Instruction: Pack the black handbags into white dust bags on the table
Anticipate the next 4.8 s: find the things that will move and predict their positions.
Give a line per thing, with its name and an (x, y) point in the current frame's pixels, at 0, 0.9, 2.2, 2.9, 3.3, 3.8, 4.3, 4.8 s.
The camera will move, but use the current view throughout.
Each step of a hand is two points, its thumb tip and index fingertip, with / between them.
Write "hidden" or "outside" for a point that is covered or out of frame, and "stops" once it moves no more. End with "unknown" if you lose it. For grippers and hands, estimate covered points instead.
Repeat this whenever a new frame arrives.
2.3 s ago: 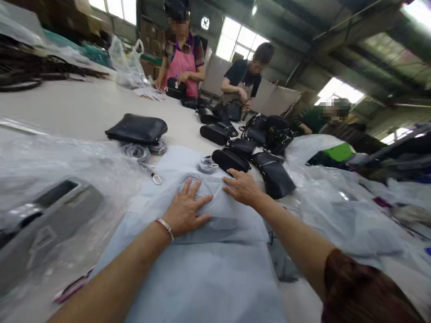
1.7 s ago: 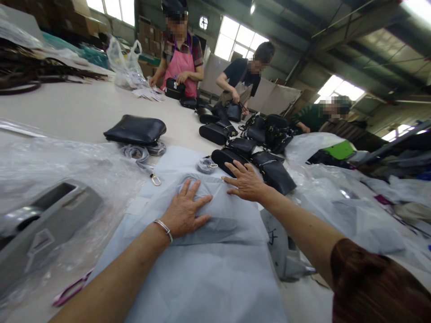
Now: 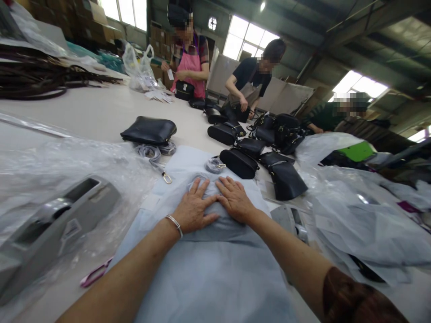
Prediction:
left hand: (216, 215)/(218, 195) (205, 200)/(204, 180) (206, 202)/(203, 182) stops

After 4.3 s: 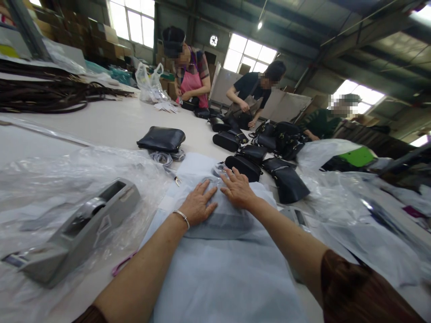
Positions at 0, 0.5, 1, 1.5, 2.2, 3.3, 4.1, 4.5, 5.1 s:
white dust bag with a handbag inside: (217, 211) (226, 208) (227, 206) (229, 210) (239, 210) (240, 202) (230, 196) (250, 183) (351, 208)
left hand: (216, 204)/(216, 187) (215, 202)/(215, 186) (209, 180)/(209, 178) (227, 205)/(228, 190) (232, 217)/(227, 205) (228, 200)/(228, 203) (223, 201)/(225, 197) (241, 188)/(244, 185) (320, 205)/(325, 202)
right hand: (220, 188)/(219, 176) (247, 195)/(247, 187) (257, 194)/(253, 188) (234, 207)/(235, 192) (256, 210)/(256, 196) (270, 302)/(261, 292) (263, 299)/(259, 291) (259, 294)/(254, 284) (396, 254)/(357, 237)

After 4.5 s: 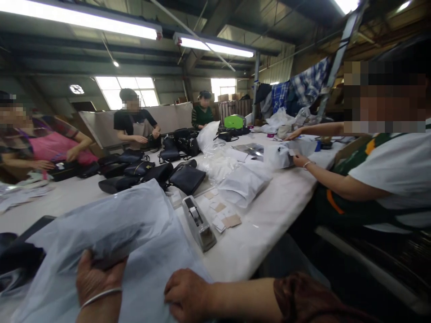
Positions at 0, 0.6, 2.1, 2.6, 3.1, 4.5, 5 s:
white dust bag with a handbag inside: (104, 231) (178, 190) (228, 181) (250, 212) (273, 207) (274, 207) (273, 201)
left hand: (89, 248)/(96, 241) (165, 201)/(168, 196) (229, 201)/(222, 189) (213, 202)/(219, 197) (244, 198)/(237, 193) (273, 220)/(268, 212) (293, 232)/(292, 217)
right hand: (169, 314)/(164, 310) (198, 202)/(195, 202) (258, 191)/(254, 186) (296, 206)/(291, 204) (306, 205)/(303, 202) (293, 209)/(293, 208) (291, 209)/(291, 208)

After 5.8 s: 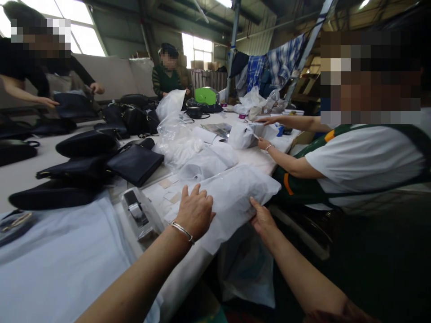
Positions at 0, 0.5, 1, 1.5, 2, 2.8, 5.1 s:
white dust bag with a handbag inside: (230, 199) (232, 198) (231, 195) (220, 190) (222, 191) (220, 186) (223, 191)
left hand: (214, 214)/(211, 205) (206, 210)/(203, 203) (211, 220)/(210, 211) (208, 223)/(206, 214) (203, 227)/(201, 216) (246, 215)/(240, 193) unknown
right hand: (249, 198)/(250, 196) (248, 198)/(249, 195) (246, 196)/(248, 194) (241, 186)/(244, 185) (252, 191)/(258, 185) (224, 196)/(224, 179) (251, 191)/(248, 193)

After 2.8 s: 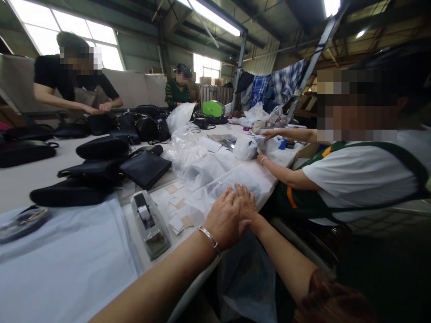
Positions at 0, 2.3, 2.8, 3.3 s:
white dust bag with a handbag inside: (226, 193) (228, 199) (225, 207) (218, 224)
right hand: (228, 204)/(228, 188) (255, 201)/(251, 203) unknown

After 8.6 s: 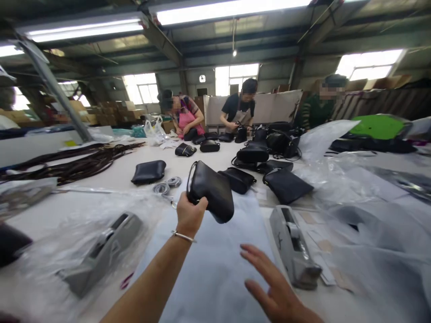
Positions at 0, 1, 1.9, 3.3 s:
black handbag with gold zipper: (211, 191) hidden (219, 230) (219, 228)
left hand: (204, 198)/(198, 197) (203, 281)/(209, 254) (205, 219)/(210, 201) (200, 235)/(205, 219)

